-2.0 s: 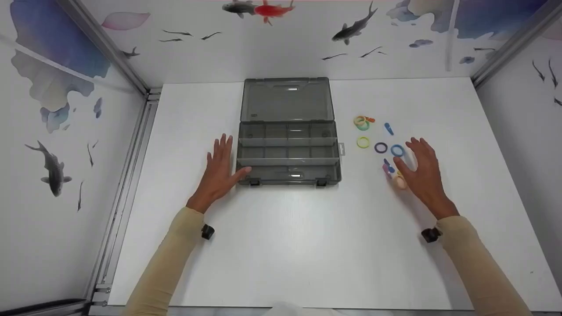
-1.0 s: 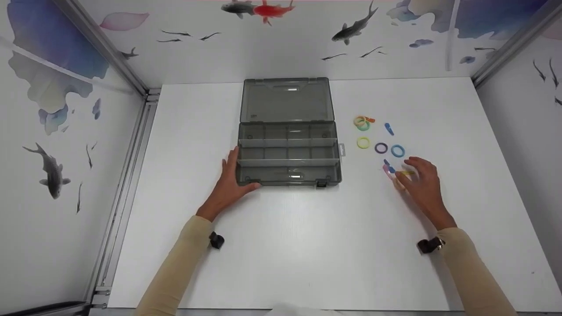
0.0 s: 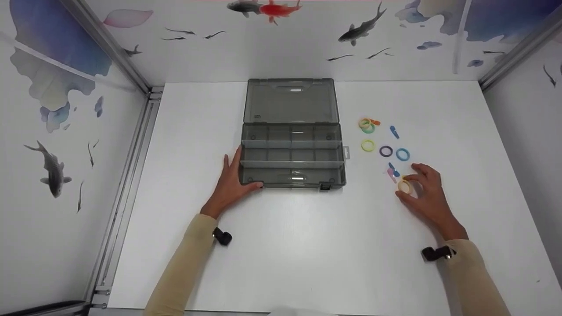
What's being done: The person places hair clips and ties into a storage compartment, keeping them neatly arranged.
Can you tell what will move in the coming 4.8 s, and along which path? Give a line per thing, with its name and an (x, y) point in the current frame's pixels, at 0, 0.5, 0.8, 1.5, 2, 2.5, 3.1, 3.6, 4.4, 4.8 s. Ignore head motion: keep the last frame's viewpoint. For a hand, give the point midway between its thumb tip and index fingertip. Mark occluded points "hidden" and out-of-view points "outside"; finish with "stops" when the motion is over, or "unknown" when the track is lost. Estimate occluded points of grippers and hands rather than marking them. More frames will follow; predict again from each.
cream hair tie: (405, 187) (404, 187) (405, 187) (392, 175) (369, 159) (351, 151) (328, 150) (312, 148) (292, 138) (284, 134)
right hand: (403, 187) (404, 187) (407, 190) (396, 176) (373, 162) (352, 153) (329, 154) (314, 152) (295, 141) (287, 138)

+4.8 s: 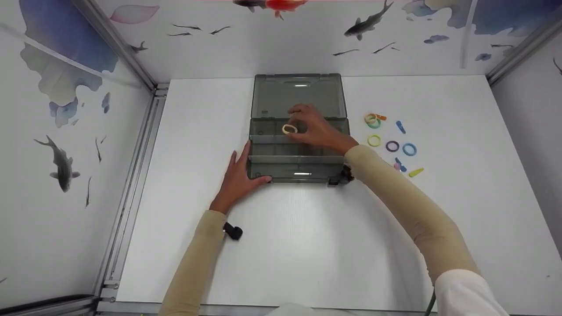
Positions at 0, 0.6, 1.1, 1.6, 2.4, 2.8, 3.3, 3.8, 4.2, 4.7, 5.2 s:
cream hair tie: (290, 129) (280, 127) (274, 127) (274, 132) stops
right hand: (293, 133) (283, 130) (278, 131) (278, 129) (299, 131) (311, 136) (330, 143) (341, 153) (354, 153) (379, 156) (395, 160)

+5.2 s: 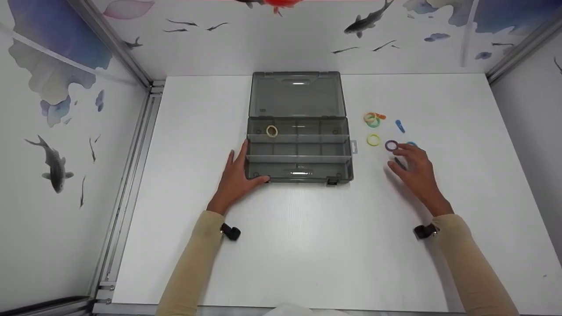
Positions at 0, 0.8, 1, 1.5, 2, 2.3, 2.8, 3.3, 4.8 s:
pink hair clip: hidden (397, 169) (397, 169) (397, 168) (395, 164) (393, 162) (382, 158) (369, 148) (322, 135)
right hand: (394, 160) (398, 166) (398, 167) (398, 168) (399, 167) (397, 162) (386, 157) (372, 147) (325, 136)

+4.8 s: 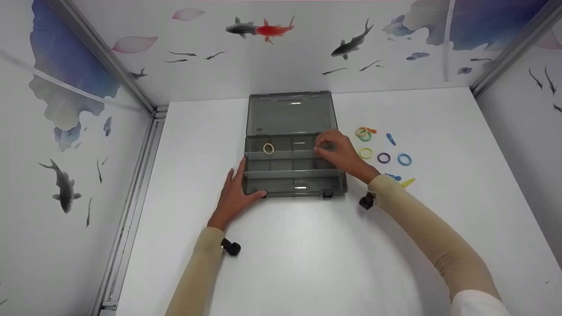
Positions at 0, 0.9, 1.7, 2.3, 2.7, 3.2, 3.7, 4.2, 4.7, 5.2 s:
pink hair clip: (315, 150) (283, 160) (268, 164) (260, 164) (259, 168) stops
right hand: (318, 151) (287, 159) (273, 164) (266, 164) (267, 163) (281, 160) (293, 164) (309, 167) (326, 165) (346, 162)

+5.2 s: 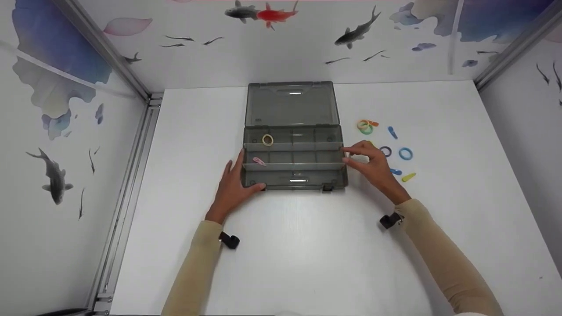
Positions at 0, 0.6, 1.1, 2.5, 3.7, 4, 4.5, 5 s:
blue hair clip: (395, 171) (395, 171) (395, 171) (394, 171) (395, 171) (395, 165) (385, 161) (367, 154)
right hand: (347, 156) (378, 152) (395, 158) (401, 173) (403, 176) (402, 170) (392, 165) (375, 157)

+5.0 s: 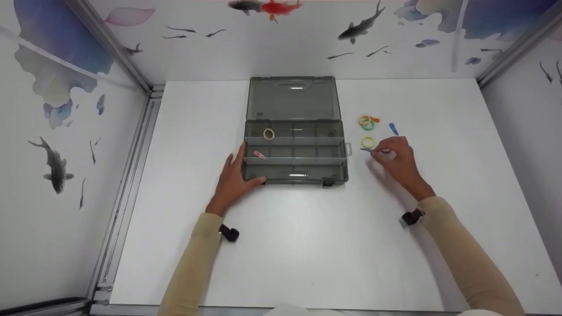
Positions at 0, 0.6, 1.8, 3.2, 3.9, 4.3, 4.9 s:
blue hair clip: (368, 150) (349, 153) (336, 147) (324, 151) stops
right hand: (376, 153) (356, 156) (344, 148) (365, 157) (381, 164) (392, 165) (407, 170)

